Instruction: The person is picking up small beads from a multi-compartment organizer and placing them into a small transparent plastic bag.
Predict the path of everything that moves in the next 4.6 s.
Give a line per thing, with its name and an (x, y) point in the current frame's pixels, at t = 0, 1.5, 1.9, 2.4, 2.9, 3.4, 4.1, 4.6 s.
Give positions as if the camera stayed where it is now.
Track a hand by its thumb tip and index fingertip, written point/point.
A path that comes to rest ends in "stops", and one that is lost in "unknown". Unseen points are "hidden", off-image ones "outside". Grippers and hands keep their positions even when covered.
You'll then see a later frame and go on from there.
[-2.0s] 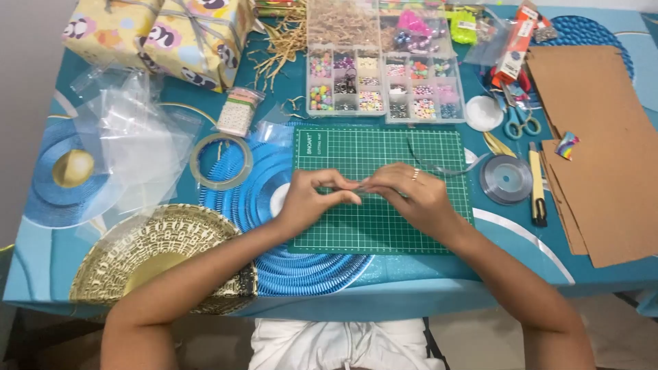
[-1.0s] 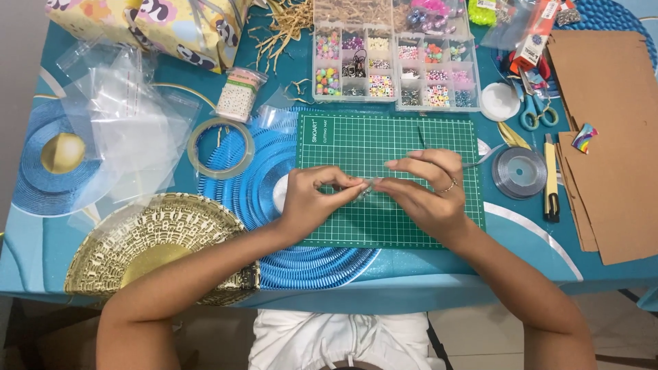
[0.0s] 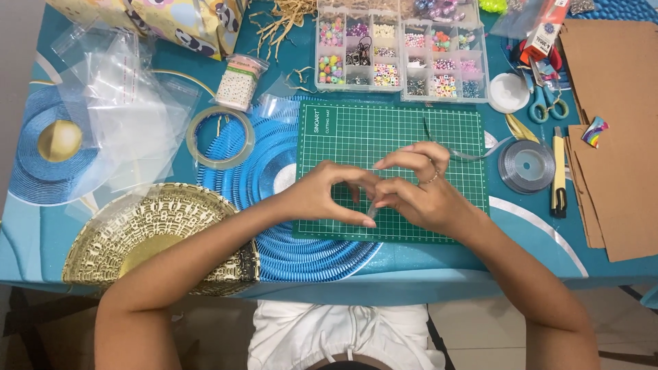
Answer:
small clear plastic bag: (372, 206) (368, 220) (365, 222) (380, 178) (375, 186) (375, 184) (369, 187) (362, 181)
left hand: (372, 227)/(389, 189) (368, 207)/(361, 204) (368, 201)/(355, 201) (378, 199)/(400, 142) (375, 205)/(393, 179) (377, 202)/(390, 176) (369, 188)/(382, 183) (356, 165)/(391, 181)
right hand: (373, 202)/(379, 195) (372, 215)/(378, 217) (377, 201)/(370, 207) (387, 178)/(387, 171) (378, 197)/(385, 187) (380, 189)/(375, 182) (386, 188)/(380, 180) (376, 175)/(382, 172)

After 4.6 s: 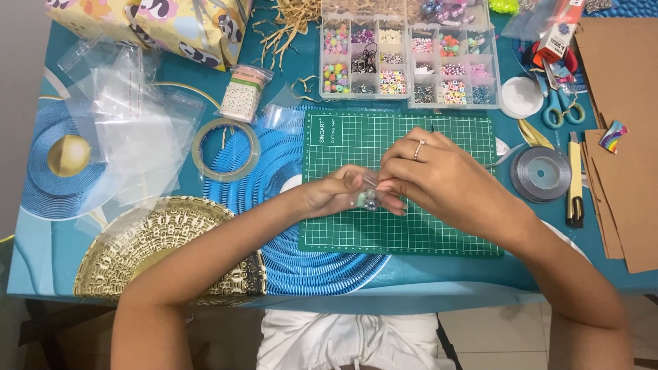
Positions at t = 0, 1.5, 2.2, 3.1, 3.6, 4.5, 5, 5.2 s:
small clear plastic bag: (367, 195) (357, 159) (376, 161) (375, 152) (372, 154) (371, 150) (354, 126) (355, 125)
left hand: (360, 180)/(397, 193) (352, 152)/(381, 145) (386, 176)/(394, 148) (382, 169)/(381, 137) (381, 169)/(379, 136) (379, 165)/(377, 132) (366, 135)/(362, 110) (365, 134)/(361, 109)
right hand: (381, 190)/(387, 186) (481, 94)/(477, 91) (492, 85)/(492, 84) (396, 141)/(385, 138) (384, 148)/(376, 146) (384, 146)/(376, 134) (323, 215)/(305, 213) (327, 213)/(313, 210)

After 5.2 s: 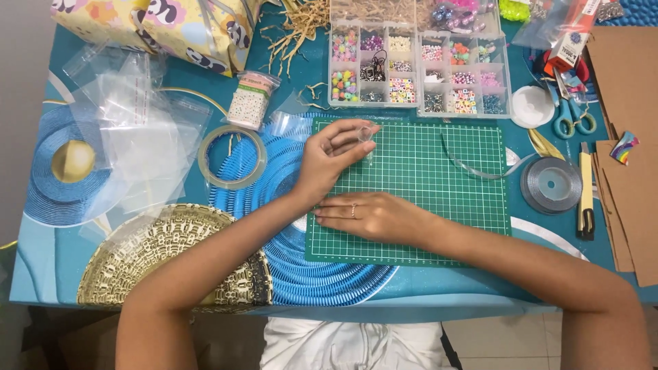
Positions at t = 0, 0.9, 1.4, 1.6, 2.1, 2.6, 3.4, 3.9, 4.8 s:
small clear plastic bag: (365, 137) (374, 147) (389, 176) (389, 176) (378, 166) (384, 165) (387, 188) (383, 178) (364, 167)
left hand: (376, 146)/(371, 120) (386, 161)/(383, 130) (393, 191)/(401, 158) (394, 191)/(399, 156) (373, 152)/(394, 141) (391, 187)/(395, 164) (384, 202)/(400, 175) (385, 188)/(399, 168) (358, 160)/(386, 153)
right hand: (335, 225)/(322, 221) (369, 206)/(357, 206) (395, 172)/(392, 167) (399, 169)/(396, 165) (404, 153)/(396, 140) (401, 149)/(398, 148) (398, 179)/(394, 181) (474, 56)/(475, 60) (463, 36)/(470, 36)

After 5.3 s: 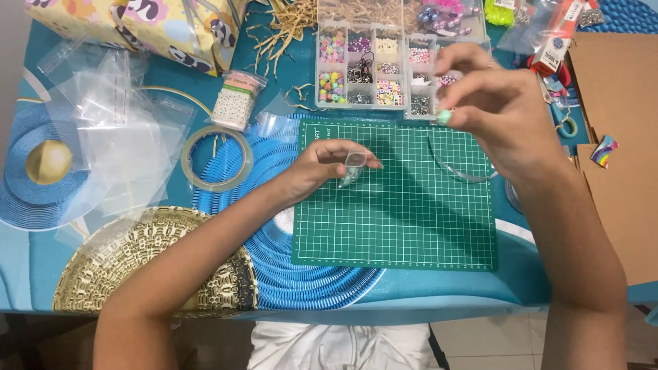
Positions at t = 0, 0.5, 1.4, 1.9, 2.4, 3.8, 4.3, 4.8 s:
mint green bead: hidden hidden hidden hidden hidden (345, 92) (294, 82) (294, 82)
left hand: (348, 170)/(372, 155) (353, 179)/(372, 157) (355, 184)/(371, 157) stops
right hand: (456, 112)/(451, 108) (591, 70)/(580, 63) (367, 171)/(364, 156) (351, 63)/(354, 57) (334, 81)/(336, 78) (338, 88)/(341, 83) (359, 33)/(349, 41) (343, 38)/(347, 38)

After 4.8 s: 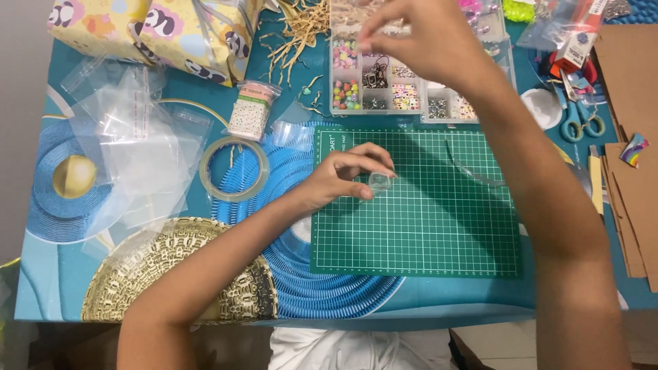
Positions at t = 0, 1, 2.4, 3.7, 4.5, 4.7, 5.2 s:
small clear plastic bag: (377, 184) (381, 180) (378, 179) (377, 179) (387, 186) (387, 196) (385, 195)
left hand: (374, 193)/(389, 174) (377, 194)/(391, 168) (373, 200)/(390, 168) (375, 186)/(394, 166) (390, 185)/(397, 173) (384, 201)/(397, 181) (387, 213)/(397, 184)
right hand: (357, 45)/(361, 44) (416, 194)/(410, 178) (310, 91)/(309, 94) (393, 118)/(381, 116) (398, 177)/(394, 173) (396, 186)/(390, 185) (397, 194)/(388, 182)

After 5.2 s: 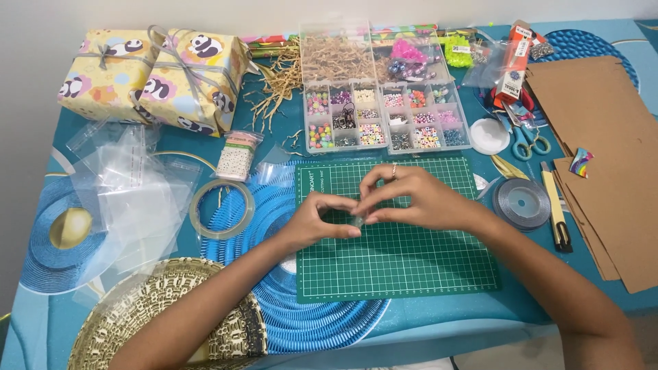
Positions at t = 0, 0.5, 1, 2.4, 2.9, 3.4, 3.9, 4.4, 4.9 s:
small clear plastic bag: (358, 220) (354, 215) (355, 212) stops
white paper scrap: (397, 120) (398, 120) (398, 120) (374, 196) (369, 200) (424, 85) (434, 90) (444, 94) (444, 94)
left hand: (362, 237)/(370, 210) (356, 226)/(361, 208) (355, 222)/(362, 203) (357, 218)/(359, 196) stops
right hand: (367, 217)/(357, 207) (405, 112)/(403, 112) (403, 112)/(405, 111) (369, 188)/(361, 183) (363, 190)/(352, 188) (432, 91)/(431, 82) (412, 127)/(409, 124) (406, 139)/(405, 138) (380, 165)/(374, 165)

